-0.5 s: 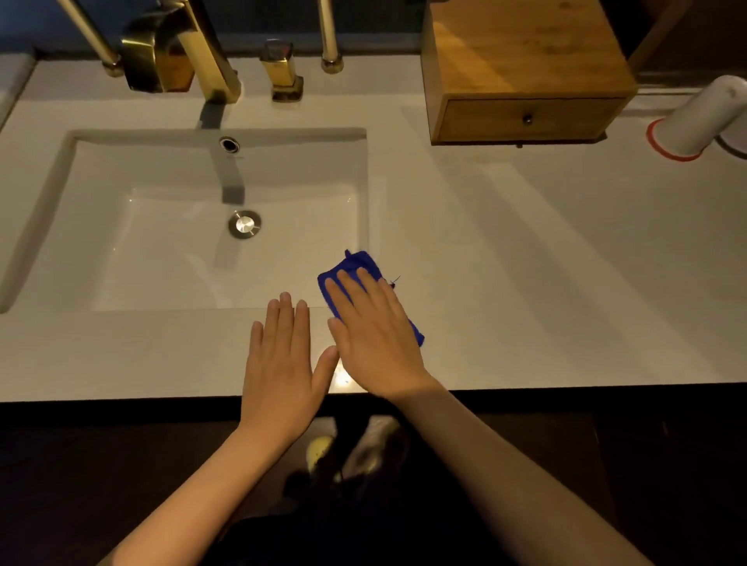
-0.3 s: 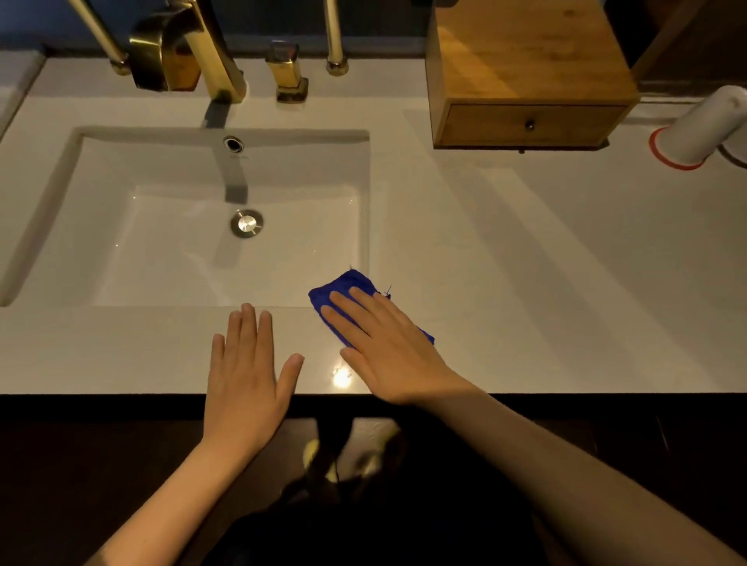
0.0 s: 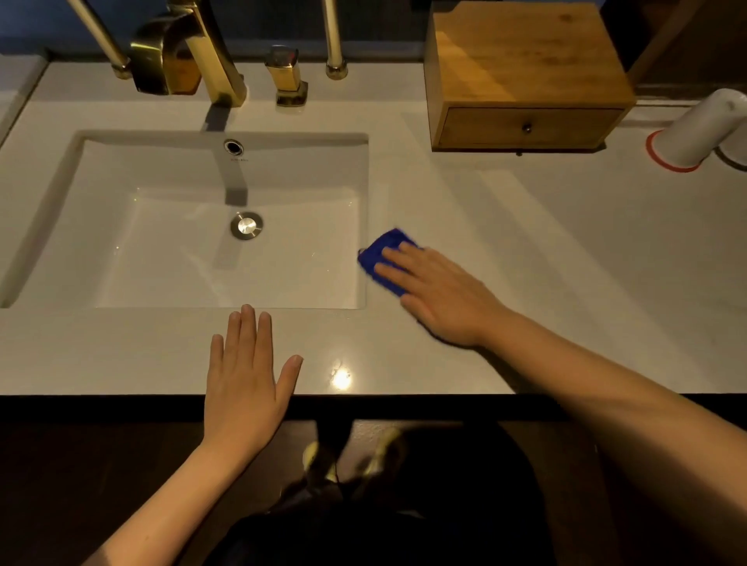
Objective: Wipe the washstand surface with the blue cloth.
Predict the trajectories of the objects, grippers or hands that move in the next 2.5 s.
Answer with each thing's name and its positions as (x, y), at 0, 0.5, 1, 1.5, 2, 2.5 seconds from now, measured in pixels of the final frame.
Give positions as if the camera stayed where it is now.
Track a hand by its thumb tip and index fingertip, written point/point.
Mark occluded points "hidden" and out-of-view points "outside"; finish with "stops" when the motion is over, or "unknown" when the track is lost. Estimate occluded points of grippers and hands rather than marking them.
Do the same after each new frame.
blue cloth: (411, 275) (393, 293) (479, 288) (431, 291) (324, 345) (297, 348)
left hand: (296, 356)/(258, 314) (296, 357)/(259, 314) (296, 357)/(260, 312) (259, 372)/(233, 321) (249, 370)/(233, 319) (231, 383)/(227, 324)
right hand: (403, 293)/(383, 261) (380, 323)/(361, 288) (463, 305)/(454, 265) (405, 302)/(403, 262) (291, 355)/(303, 304) (273, 363)/(277, 305)

